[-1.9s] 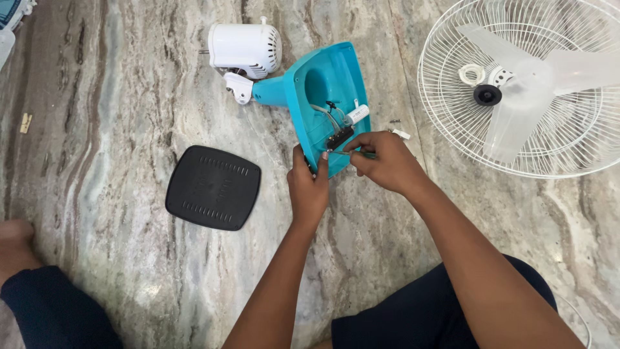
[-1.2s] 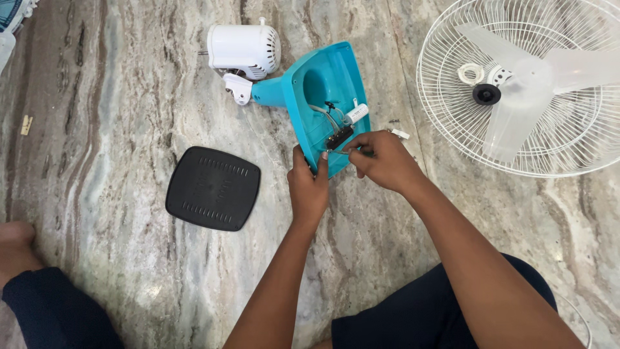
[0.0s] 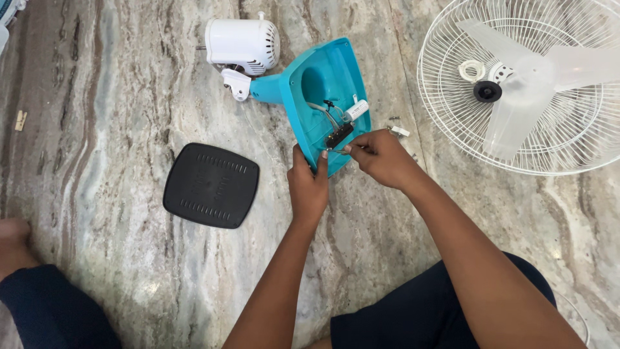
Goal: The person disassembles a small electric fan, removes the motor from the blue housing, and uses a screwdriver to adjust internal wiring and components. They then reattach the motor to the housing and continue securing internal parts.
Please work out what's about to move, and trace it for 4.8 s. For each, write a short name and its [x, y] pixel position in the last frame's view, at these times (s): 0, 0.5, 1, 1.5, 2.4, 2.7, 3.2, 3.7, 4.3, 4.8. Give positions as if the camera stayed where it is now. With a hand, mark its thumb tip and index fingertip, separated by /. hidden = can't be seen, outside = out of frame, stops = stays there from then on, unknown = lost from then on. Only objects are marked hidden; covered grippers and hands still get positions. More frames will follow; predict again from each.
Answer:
left hand: [324, 152]/[315, 146] [332, 167]/[312, 145] [341, 172]/[313, 150] stops
right hand: [349, 151]/[351, 159] [346, 160]/[351, 156] [352, 161]/[347, 156] [362, 162]/[337, 152] [354, 163]/[353, 162] [357, 164]/[343, 155] [349, 162]/[349, 161] [343, 165]/[349, 160] [353, 162]/[349, 158] [355, 166]/[347, 156]

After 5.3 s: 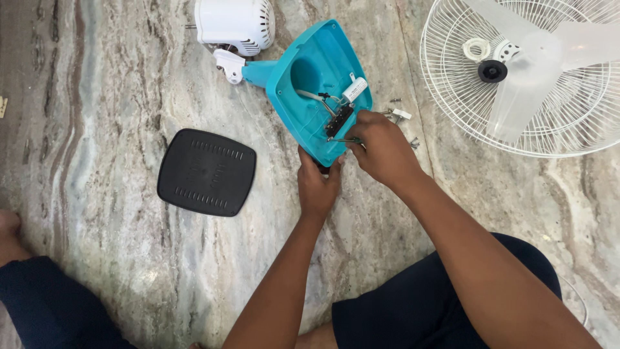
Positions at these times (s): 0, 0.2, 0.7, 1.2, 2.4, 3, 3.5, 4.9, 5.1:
right hand: [351, 147]/[346, 141] [352, 150]/[349, 141] [350, 146]/[347, 142] [346, 147]/[356, 149] [349, 148]/[356, 144] [355, 148]/[361, 145] [351, 148]/[352, 144] [349, 148]/[353, 149] [353, 148]/[351, 144]

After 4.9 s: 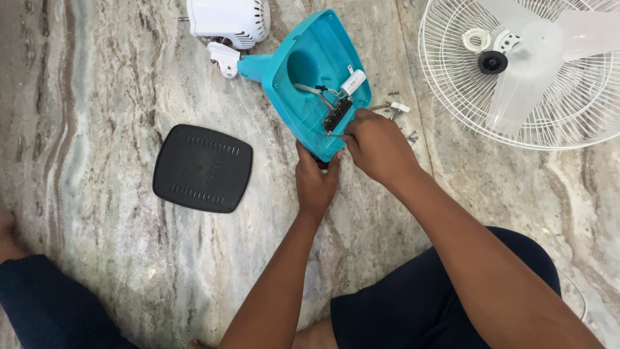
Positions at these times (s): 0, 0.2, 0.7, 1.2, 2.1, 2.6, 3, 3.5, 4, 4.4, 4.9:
green-handled screwdriver: [349, 136] [349, 136] [364, 129] [343, 132] [358, 138] [356, 139] [354, 135] [356, 138] [378, 117] [366, 121] [363, 122]
right hand: [344, 141]/[349, 141] [348, 140]/[346, 136] [355, 132]/[358, 128] [328, 138]/[341, 139] [352, 144]/[345, 135] [351, 145]/[344, 134] [351, 143]/[342, 134] [357, 146]/[355, 136] [371, 129]/[370, 119] [356, 127]/[356, 108] [355, 129]/[355, 120]

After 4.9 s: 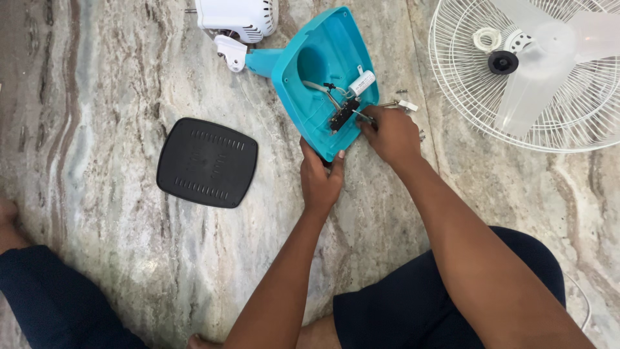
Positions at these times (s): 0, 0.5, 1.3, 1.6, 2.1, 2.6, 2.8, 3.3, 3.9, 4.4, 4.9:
blue fan housing: [323, 80] [322, 81] [295, 104] [293, 108] [287, 113] [289, 115] [298, 113] [300, 110] [301, 105] [304, 104] [307, 103]
green-handled screwdriver: [370, 119] [380, 117] [429, 96] [412, 106] [417, 81] [358, 105] [359, 120] [362, 107] [324, 133] stops
black switch block: [344, 114] [344, 114] [344, 114] [344, 114] [344, 114] [344, 114] [344, 114] [344, 114] [311, 138] [315, 137] [318, 136]
white capacitor: [362, 82] [362, 82] [362, 82] [362, 82] [362, 82] [330, 117] [336, 116] [340, 100] hidden hidden hidden
left hand: [341, 152]/[309, 127] [341, 152]/[306, 128] [294, 167]/[281, 154] [299, 172]/[282, 159] [272, 153]/[223, 127] [275, 47]/[261, 13] [314, 49]/[294, 58] [324, 39]/[294, 61] stops
right hand: [362, 127]/[362, 117] [371, 131]/[375, 124] [418, 117]/[418, 112] [410, 125]/[414, 119] [398, 90]/[400, 92] [341, 124]/[342, 102] [345, 136]/[335, 106] [343, 113]/[343, 90] [316, 148]/[319, 128] [330, 146]/[322, 127] [331, 135]/[321, 125]

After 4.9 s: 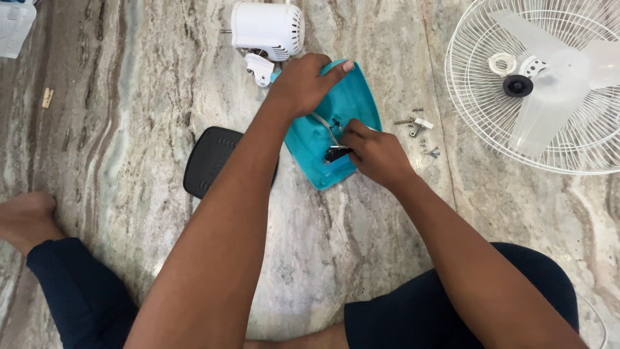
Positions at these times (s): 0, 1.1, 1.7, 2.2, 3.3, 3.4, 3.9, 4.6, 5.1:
blue fan housing: [331, 122] [339, 119] [340, 120] [340, 121] [338, 119] [338, 117] [344, 114] stops
green-handled screwdriver: [347, 148] [349, 148] [377, 144] [374, 144] [393, 105] [397, 98] [467, 78] [479, 131] [478, 137]
black switch block: [339, 153] [341, 152] [343, 147] [341, 149] [364, 111] [366, 114] [368, 151] stops
left hand: [351, 65]/[323, 83] [358, 64]/[328, 86] [361, 60]/[332, 81] [361, 61]/[331, 83] [357, 58]/[329, 84] [353, 58]/[329, 79] [265, 13]/outside [230, 100]/[256, 78] [238, 120]/[259, 103]
right hand: [351, 153]/[343, 143] [359, 148]/[346, 141] [359, 139]/[363, 155] [349, 140]/[352, 152] [375, 101]/[378, 116] [380, 97]/[378, 113] [514, 42]/[483, 26] [525, 108]/[495, 89] [521, 114]/[486, 97]

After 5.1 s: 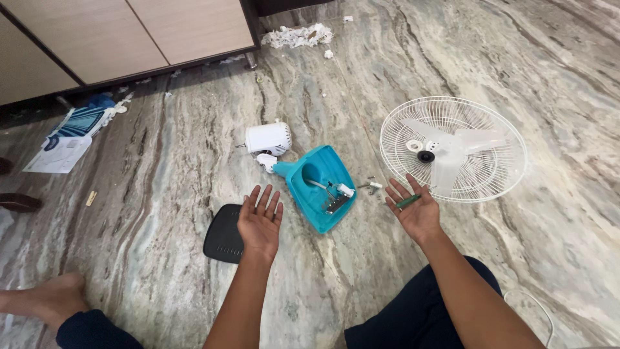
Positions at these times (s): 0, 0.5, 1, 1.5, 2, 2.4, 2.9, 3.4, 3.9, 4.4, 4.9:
blue fan housing: [318, 187] [318, 187] [310, 197] [309, 201] [304, 206] [307, 204] [307, 207] [301, 219] [311, 219] [311, 219] [315, 216]
green-handled screwdriver: [408, 201] [391, 201] [364, 205] [334, 220] [329, 215] [327, 216] [323, 224] [342, 227] [342, 230] [348, 217] [321, 231]
black switch block: [336, 205] [336, 205] [336, 205] [323, 213] [322, 211] [315, 211] [315, 212] [314, 225] [319, 226] [318, 227] [312, 223]
white capacitor: [345, 190] [345, 190] [345, 190] [345, 190] hidden hidden hidden [336, 223] [338, 224] [338, 224] hidden
left hand: [245, 197]/[258, 186] [276, 184]/[283, 178] [316, 225]/[310, 222] [309, 234]/[299, 227] [288, 230]/[292, 223] [285, 225]/[300, 228] [311, 232]/[308, 230] [314, 245]/[305, 239] [319, 245]/[308, 241] [319, 247]/[308, 241] [311, 254]/[305, 236]
right hand: [428, 184]/[407, 175] [406, 181]/[385, 178] [351, 204]/[352, 205] [331, 227]/[328, 213] [326, 235]/[329, 212] [321, 237]/[323, 214] [323, 240]/[321, 221] [341, 239]/[341, 219] [347, 237]/[354, 231] [345, 223]/[347, 216] [329, 241]/[322, 224]

